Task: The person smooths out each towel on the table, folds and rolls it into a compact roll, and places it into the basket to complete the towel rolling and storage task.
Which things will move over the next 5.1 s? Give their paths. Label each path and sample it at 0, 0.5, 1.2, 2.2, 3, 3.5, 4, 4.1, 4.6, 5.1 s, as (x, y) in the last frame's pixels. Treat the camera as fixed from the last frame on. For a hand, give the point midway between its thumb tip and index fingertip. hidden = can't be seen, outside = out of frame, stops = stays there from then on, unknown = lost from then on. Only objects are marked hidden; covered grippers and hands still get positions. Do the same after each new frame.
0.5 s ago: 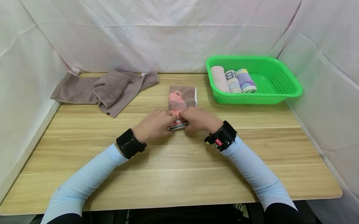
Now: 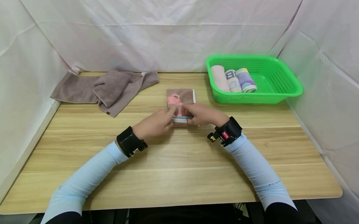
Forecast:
pink and brown bear towel: (181, 108) (180, 108) (179, 107) (178, 113) (178, 112) (179, 113) (178, 115) stops
right hand: (187, 119) (187, 118) (186, 119) (185, 117) (187, 121) (184, 117) (182, 116) (182, 115) (183, 112) (181, 115)

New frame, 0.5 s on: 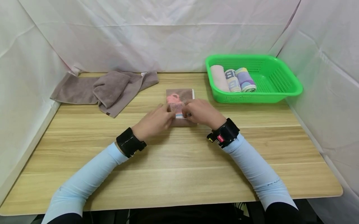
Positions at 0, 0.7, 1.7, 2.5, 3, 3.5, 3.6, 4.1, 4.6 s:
pink and brown bear towel: (179, 108) (179, 107) (178, 113) (178, 112) (179, 113) (178, 115) stops
left hand: (171, 120) (168, 121) (173, 115) (171, 116) (170, 117) (174, 112) (174, 112) (173, 118) (171, 116)
right hand: (187, 118) (185, 119) (185, 117) (187, 121) (183, 118) (182, 116) (182, 115) (182, 112) (181, 115)

